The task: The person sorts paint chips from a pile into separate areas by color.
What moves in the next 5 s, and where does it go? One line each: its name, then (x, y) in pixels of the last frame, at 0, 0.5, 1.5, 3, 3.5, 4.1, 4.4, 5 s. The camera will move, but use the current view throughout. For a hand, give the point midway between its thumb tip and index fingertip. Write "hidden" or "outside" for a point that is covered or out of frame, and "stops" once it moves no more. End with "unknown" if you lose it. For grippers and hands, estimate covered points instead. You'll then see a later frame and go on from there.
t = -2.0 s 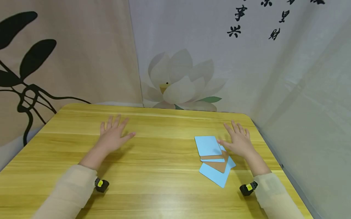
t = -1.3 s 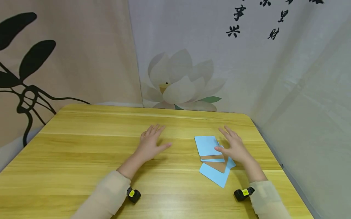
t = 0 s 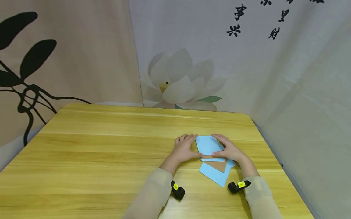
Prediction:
light blue square paint chip: (208, 145) (209, 146) (208, 144) (173, 140) stops
left hand: (197, 144) (198, 146) (197, 146) (162, 142) (161, 142) (161, 142) (165, 141) (180, 145)
right hand: (208, 144) (208, 145) (207, 145) (173, 141) (172, 142) (173, 140) (178, 142) (198, 144)

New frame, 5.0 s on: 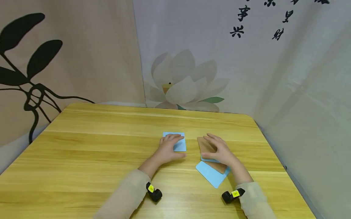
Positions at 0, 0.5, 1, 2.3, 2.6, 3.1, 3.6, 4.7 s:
brown square paint chip: (208, 148) (208, 148) (211, 148) (215, 149) (216, 151) (216, 152) (209, 154) (182, 165)
left hand: (182, 145) (195, 144) (200, 146) (203, 150) (204, 152) (205, 154) (198, 156) (171, 168)
right hand: (200, 145) (211, 146) (212, 147) (212, 150) (213, 151) (214, 153) (207, 155) (181, 168)

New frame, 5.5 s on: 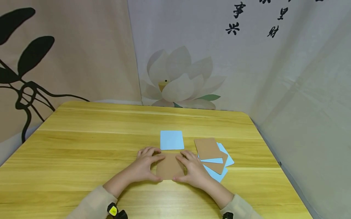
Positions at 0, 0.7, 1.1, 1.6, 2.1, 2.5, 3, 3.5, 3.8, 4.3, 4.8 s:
brown square paint chip: (208, 148) (208, 148) (208, 148) (208, 148) (209, 148) (209, 149) (210, 149) (210, 150) (208, 149) (202, 150) (192, 155)
left hand: (161, 167) (168, 164) (181, 163) (194, 152) (200, 150) (200, 149) (200, 150) (200, 151) (198, 150) (191, 151) (182, 156)
right hand: (171, 167) (186, 160) (199, 154) (208, 149) (210, 147) (209, 148) (209, 148) (208, 149) (207, 150) (201, 151) (193, 155)

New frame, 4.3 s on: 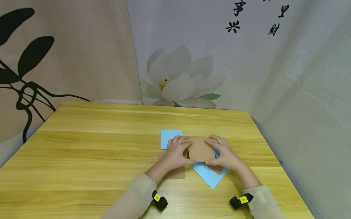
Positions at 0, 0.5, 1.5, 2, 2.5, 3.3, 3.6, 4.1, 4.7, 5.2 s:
brown square paint chip: (202, 150) (192, 154) (173, 165) (170, 167) (169, 167) (178, 170) stops
left hand: (192, 151) (183, 155) (165, 165) (161, 167) (162, 166) (183, 157) (191, 154) (198, 151) stops
right hand: (201, 151) (193, 155) (177, 167) (174, 168) (177, 167) (199, 158) (206, 156) (212, 153) stops

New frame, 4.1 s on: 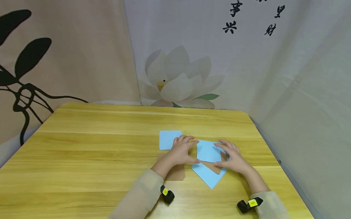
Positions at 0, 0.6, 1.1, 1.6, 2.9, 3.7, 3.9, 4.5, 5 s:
light blue square paint chip: (208, 151) (210, 151) (209, 151) (209, 149) (178, 140) (171, 140) stops
left hand: (197, 151) (199, 151) (199, 151) (199, 149) (168, 142) (161, 141) unknown
right hand: (211, 153) (212, 153) (211, 153) (211, 151) (180, 142) (172, 141) (172, 141) (174, 140) (184, 143)

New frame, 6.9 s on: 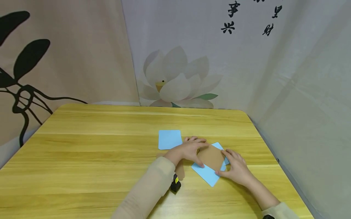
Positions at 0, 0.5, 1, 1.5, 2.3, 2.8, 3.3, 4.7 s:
brown square paint chip: (211, 158) (211, 159) (213, 159) (212, 156) (188, 154) (175, 158) (167, 165) (172, 167)
left hand: (204, 155) (204, 155) (205, 155) (204, 152) (182, 153) (168, 158) (160, 164) (174, 167)
right hand: (215, 160) (215, 161) (216, 161) (216, 158) (193, 157) (180, 160) (172, 166) (192, 168)

